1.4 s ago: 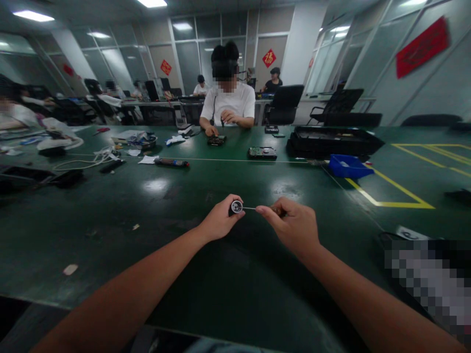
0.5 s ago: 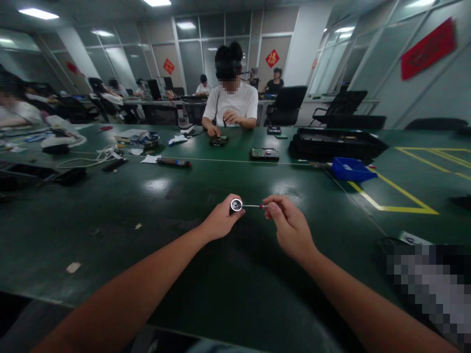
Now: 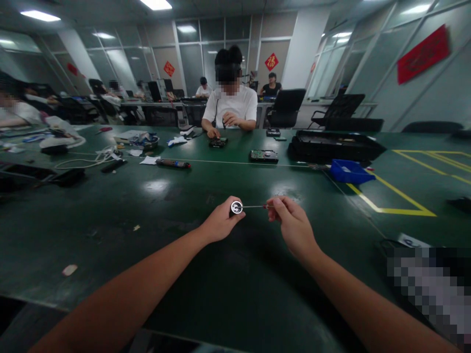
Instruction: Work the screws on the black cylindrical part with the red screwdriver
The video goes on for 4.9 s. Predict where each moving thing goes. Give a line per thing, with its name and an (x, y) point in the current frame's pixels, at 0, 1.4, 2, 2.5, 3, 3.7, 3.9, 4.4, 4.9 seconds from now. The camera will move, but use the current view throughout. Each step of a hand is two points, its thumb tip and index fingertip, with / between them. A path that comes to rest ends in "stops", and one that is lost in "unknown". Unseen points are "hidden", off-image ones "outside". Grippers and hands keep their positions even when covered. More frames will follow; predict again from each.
black cylindrical part with silver rim: (235, 209) (235, 209) (235, 208) (236, 209) (239, 214) (243, 219) (244, 219) (241, 215) (233, 206)
small round metal insert: (236, 208) (236, 208) (237, 207) (237, 209) (240, 214) (245, 219) (245, 219) (245, 217) (259, 228)
left hand: (244, 213)/(242, 208) (244, 214)/(242, 208) (245, 214)/(243, 208) (245, 213)/(242, 208) (246, 219)/(245, 213) (246, 224)/(248, 218) (246, 223)/(249, 217) (244, 219)/(245, 215) (241, 210)/(239, 204)
right hand: (274, 198)/(267, 204) (270, 201)/(266, 201) (274, 200)/(270, 201) (268, 210)/(264, 206) (263, 209)/(267, 210) (267, 207)/(266, 207) (266, 209)/(263, 206) (271, 206)/(268, 206) (272, 212)/(265, 210)

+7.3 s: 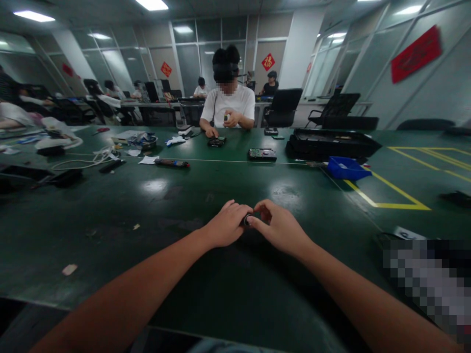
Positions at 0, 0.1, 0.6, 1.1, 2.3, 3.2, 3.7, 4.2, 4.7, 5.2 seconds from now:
black cylindrical part with silver rim: (247, 219) (244, 215) (237, 206) stops
red screwdriver: (261, 214) (259, 212) (264, 210) (264, 204) (269, 201) (265, 207) (268, 202) (268, 202) (265, 206) (268, 202)
small round metal insert: (249, 218) (247, 215) (239, 205) stops
left hand: (248, 224)/(253, 217) (248, 221)/(250, 215) (244, 211)/(243, 205) (247, 211)/(245, 206) stops
right hand: (252, 217)/(254, 214) (256, 211)/(253, 211) (268, 206)/(265, 202) (270, 202)/(267, 197) (279, 192)/(272, 195) (268, 207)/(265, 203) (277, 196)/(269, 197) (279, 196)/(272, 197) (268, 204)/(265, 198) (277, 194)/(271, 195)

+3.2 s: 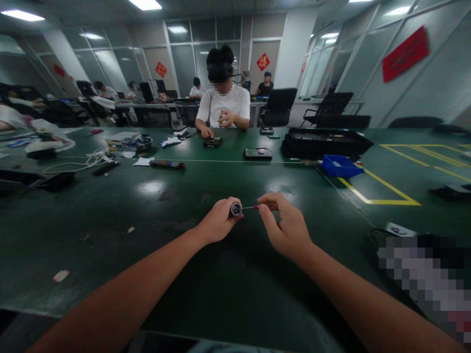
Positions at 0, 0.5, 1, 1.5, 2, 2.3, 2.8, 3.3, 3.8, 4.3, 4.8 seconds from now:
right hand: (261, 206)/(258, 203) (270, 195)/(263, 196) (272, 195)/(266, 196) (262, 203)/(259, 197) (270, 193)/(265, 194) (272, 191)/(267, 195) (271, 197)/(267, 194) (259, 201)/(266, 208) (264, 200)/(261, 199) (272, 193)/(267, 196) (268, 196)/(265, 197)

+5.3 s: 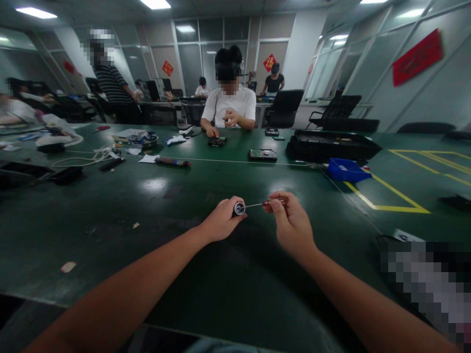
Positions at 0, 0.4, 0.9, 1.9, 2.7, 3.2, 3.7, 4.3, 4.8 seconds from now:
right hand: (273, 200)/(269, 196) (274, 199)/(270, 197) (263, 204)/(270, 210) (277, 197)/(272, 197) (270, 205)/(265, 200) (283, 191)/(275, 195) (263, 207)/(266, 209) (273, 198)/(268, 199) (277, 196)/(271, 198)

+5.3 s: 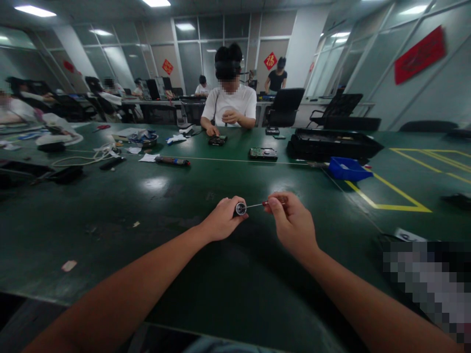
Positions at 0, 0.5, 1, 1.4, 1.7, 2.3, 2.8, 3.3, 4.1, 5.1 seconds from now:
small round metal insert: (241, 208) (240, 209) (242, 208) (241, 208) (242, 210) (241, 210) (243, 210) (241, 209) (242, 207) (248, 218)
right hand: (270, 198)/(269, 200) (266, 208)/(262, 208) (279, 190)/(274, 197) (274, 195)/(270, 196) (261, 205)/(272, 215) (271, 202)/(270, 198) (282, 190)/(276, 194) (263, 205)/(267, 208) (281, 189)/(275, 195) (271, 199)/(272, 199)

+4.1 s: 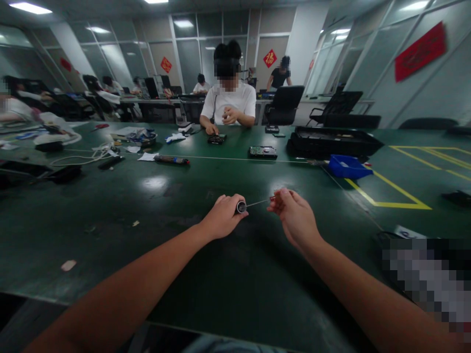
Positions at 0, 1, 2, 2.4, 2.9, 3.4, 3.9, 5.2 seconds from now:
black cylindrical part with silver rim: (240, 207) (238, 209) (238, 206) (240, 208) (244, 213) (247, 216) (239, 207) (238, 208)
red screwdriver: (272, 198) (271, 200) (263, 213) (264, 214) (262, 212) (262, 210) (273, 201) (264, 205)
small round metal insert: (241, 206) (248, 216) hidden hidden (250, 212) (245, 209) (240, 206) (240, 207)
left hand: (247, 212)/(244, 207) (242, 214)/(242, 210) (244, 212)/(242, 206) (246, 213)/(243, 208) (249, 218)/(251, 212) (251, 222)/(254, 214) (249, 212)/(246, 206) (248, 212)/(245, 207)
right hand: (281, 187)/(275, 194) (270, 197)/(271, 197) (256, 220)/(255, 218) (262, 216)/(260, 220) (254, 214)/(248, 213) (252, 213)/(254, 212) (266, 201)/(264, 202) (264, 202)/(272, 207)

